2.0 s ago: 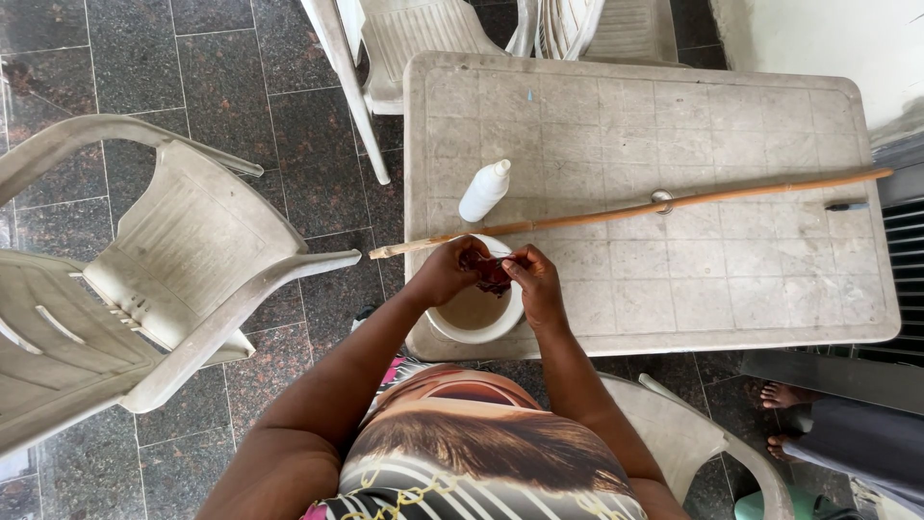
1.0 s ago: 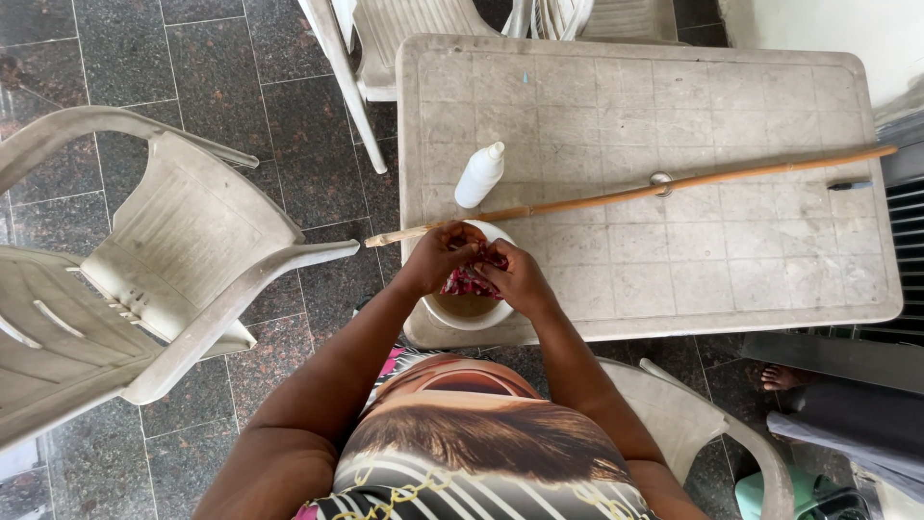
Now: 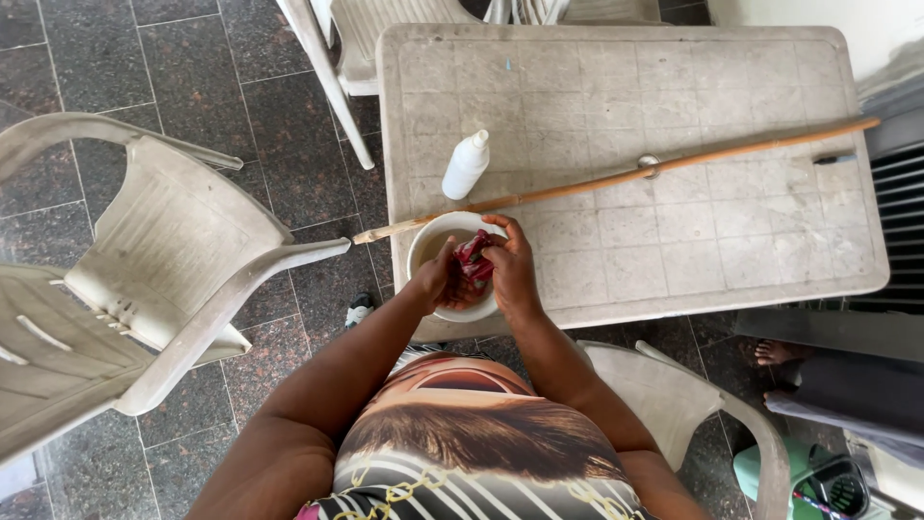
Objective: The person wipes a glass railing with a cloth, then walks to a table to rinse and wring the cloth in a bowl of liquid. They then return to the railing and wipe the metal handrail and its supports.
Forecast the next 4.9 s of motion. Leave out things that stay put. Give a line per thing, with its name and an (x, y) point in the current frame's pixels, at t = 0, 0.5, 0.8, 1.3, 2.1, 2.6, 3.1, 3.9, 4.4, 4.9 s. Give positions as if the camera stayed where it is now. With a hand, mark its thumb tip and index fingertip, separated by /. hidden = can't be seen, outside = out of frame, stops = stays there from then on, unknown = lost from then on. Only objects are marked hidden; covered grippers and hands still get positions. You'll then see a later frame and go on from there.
red patterned cloth: (474, 257) (474, 258) (466, 262) (466, 254) (466, 243) (466, 259) (468, 266) (454, 260) (452, 270) (443, 283)
left hand: (453, 240)/(474, 273) (464, 231)/(468, 234) (465, 233)/(468, 232) (456, 230)/(474, 230) (460, 231)/(463, 227) (462, 234)/(472, 241) (453, 248)/(459, 249) (457, 261)/(443, 250) (431, 246)/(433, 243) (439, 267)/(431, 241)
right hand: (485, 248)/(482, 221) (483, 248)/(486, 232) (471, 247)/(465, 252) (450, 244)/(454, 244) (486, 257)/(488, 242) (462, 253)/(470, 257) (481, 245)/(490, 233) (462, 258)/(467, 243) (466, 271)/(459, 253) (453, 281)/(453, 270)

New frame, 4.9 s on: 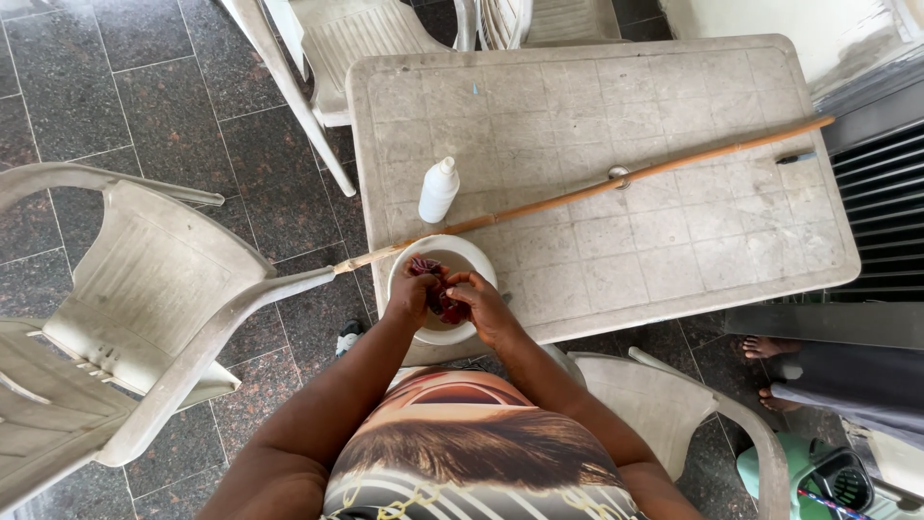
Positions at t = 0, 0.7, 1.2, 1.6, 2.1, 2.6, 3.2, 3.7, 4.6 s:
red patterned cloth: (440, 293) (446, 285) (446, 298) (450, 286) (454, 287) (462, 287) (463, 278) (467, 269) (450, 285)
left hand: (436, 278)/(426, 252) (431, 274)/(429, 269) (436, 282)/(441, 301) (438, 265)/(464, 278) (449, 272)/(452, 264) (456, 258)/(469, 275) (467, 291)/(476, 285) (476, 279)/(464, 268) (455, 262)/(450, 283)
right hand: (450, 291)/(449, 279) (457, 286)/(458, 272) (456, 281)/(461, 266) (449, 292)/(450, 285) (463, 286)/(459, 283) (475, 274)/(474, 259) (468, 262)/(461, 262) (476, 254)/(473, 265) (455, 281)/(458, 266)

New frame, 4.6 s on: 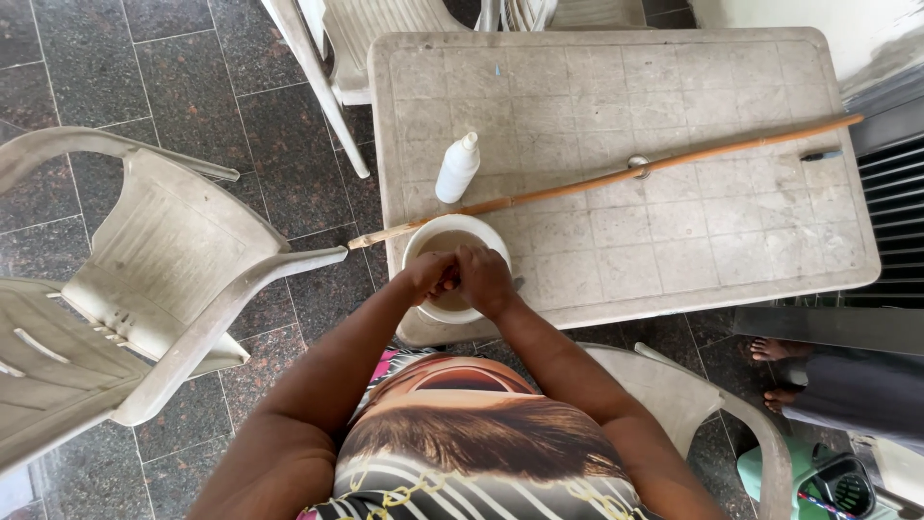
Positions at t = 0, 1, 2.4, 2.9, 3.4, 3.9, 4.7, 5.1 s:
red patterned cloth: (450, 277) (451, 261) hidden hidden hidden (455, 262) (430, 217) (446, 241)
left hand: (456, 255)/(451, 276) (452, 251)/(444, 255) (459, 250)/(453, 253) (462, 254)/(456, 251) (464, 254)/(456, 252) (456, 251)/(446, 247) (435, 228)/(419, 214) (449, 249)/(440, 228)
right hand: (456, 274)/(459, 258) (446, 278)/(453, 246) (441, 272)/(448, 271) (438, 270)/(437, 265) (439, 280)/(445, 282) (439, 270)/(443, 262) (457, 253)/(457, 226) (463, 226)/(452, 223)

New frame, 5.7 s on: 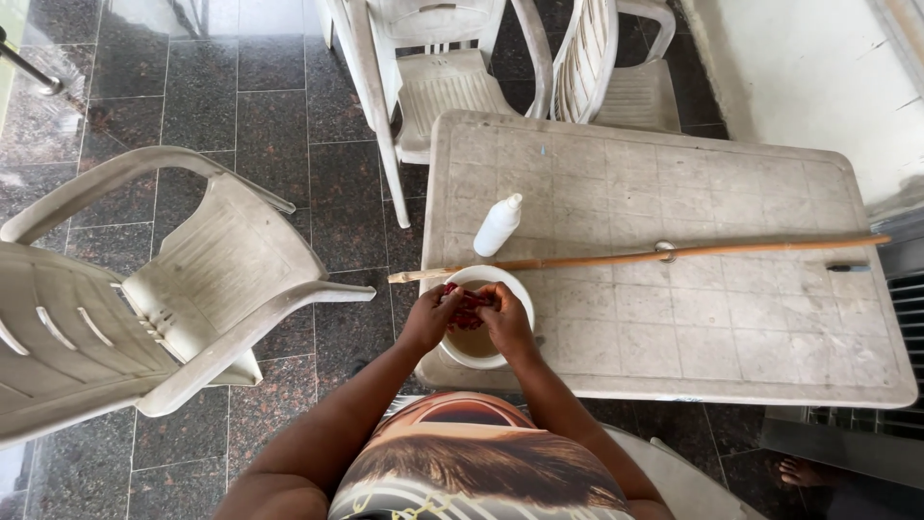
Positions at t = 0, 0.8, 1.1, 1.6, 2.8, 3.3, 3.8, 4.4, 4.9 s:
red patterned cloth: (468, 306) (461, 294) (460, 286) (523, 269) (468, 275) (460, 286) (447, 296) (425, 269) (440, 273)
left hand: (459, 289)/(460, 293) (451, 283)/(453, 283) (446, 279)/(447, 279) (483, 295)/(474, 276) (455, 280)/(446, 277) (444, 269)/(441, 265) (430, 266)/(445, 258) (427, 274)/(438, 267) (409, 258)/(445, 249)
right hand: (480, 307)/(478, 295) (468, 300)/(464, 283) (472, 282)/(470, 274) (534, 256)/(531, 250) (483, 260)/(481, 257) (474, 263)/(481, 262) (474, 267)/(482, 248) (447, 292)/(446, 283) (478, 245)/(435, 247)

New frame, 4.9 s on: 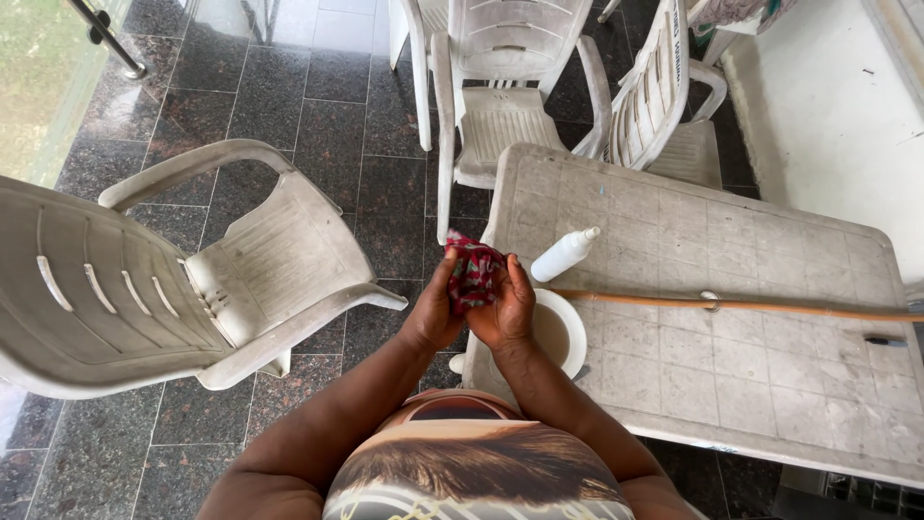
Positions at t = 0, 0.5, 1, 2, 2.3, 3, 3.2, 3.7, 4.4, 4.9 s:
red patterned cloth: (474, 274) (458, 276) (457, 301) (448, 306) (442, 293) (475, 278) (471, 268) (470, 273) (466, 251) (409, 248)
left hand: (448, 254)/(483, 255) (458, 274)/(465, 271) (460, 280)/(462, 288) (460, 313)/(470, 310) (438, 276)/(454, 274) (452, 278)/(472, 268) (443, 252)/(456, 243) (459, 249)/(470, 253) (430, 248)/(431, 248) (351, 247)/(367, 245)
right hand: (516, 256)/(475, 249) (475, 271)/(458, 263) (462, 282)/(458, 267) (465, 289)/(439, 279) (446, 290)/(443, 264) (498, 277)/(501, 270) (490, 282)/(491, 270) (497, 247)/(468, 247) (503, 221)/(492, 213) (448, 211)/(436, 205)

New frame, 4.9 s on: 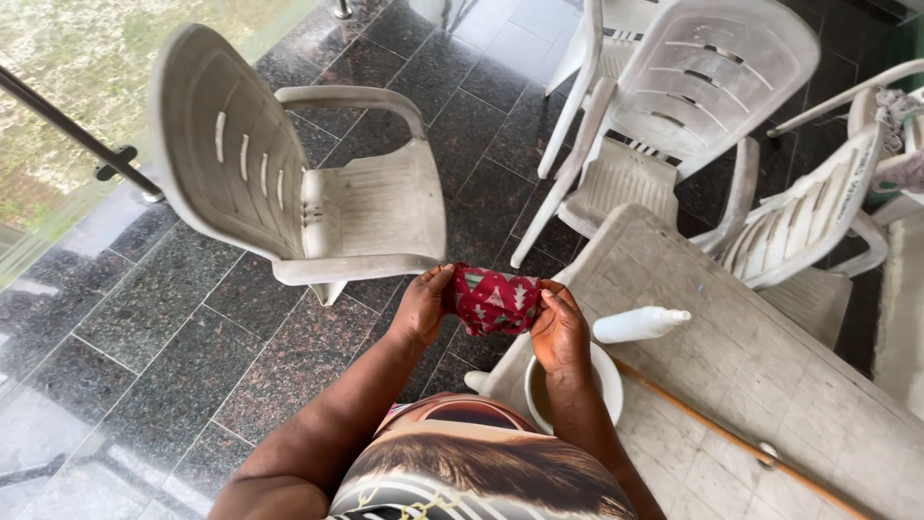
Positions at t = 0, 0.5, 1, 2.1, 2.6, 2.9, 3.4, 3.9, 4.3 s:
red patterned cloth: (494, 300) (404, 264) (290, 264) (220, 286) (224, 293) (205, 298) (115, 322) (3, 359) outside
left hand: (448, 266)/(461, 273) (357, 222)/(376, 229) (240, 227)/(257, 234) (157, 275)/(170, 281) (163, 294)/(176, 297) (141, 307)/(156, 304) (40, 333)/(57, 328) outside outside
right hand: (549, 294)/(542, 280) (456, 256)/(449, 245) (339, 249)/(332, 240) (257, 250)/(249, 247) (257, 247)/(247, 246) (231, 248)/(221, 248) (142, 269)/(129, 269) (27, 302)/(13, 304) outside

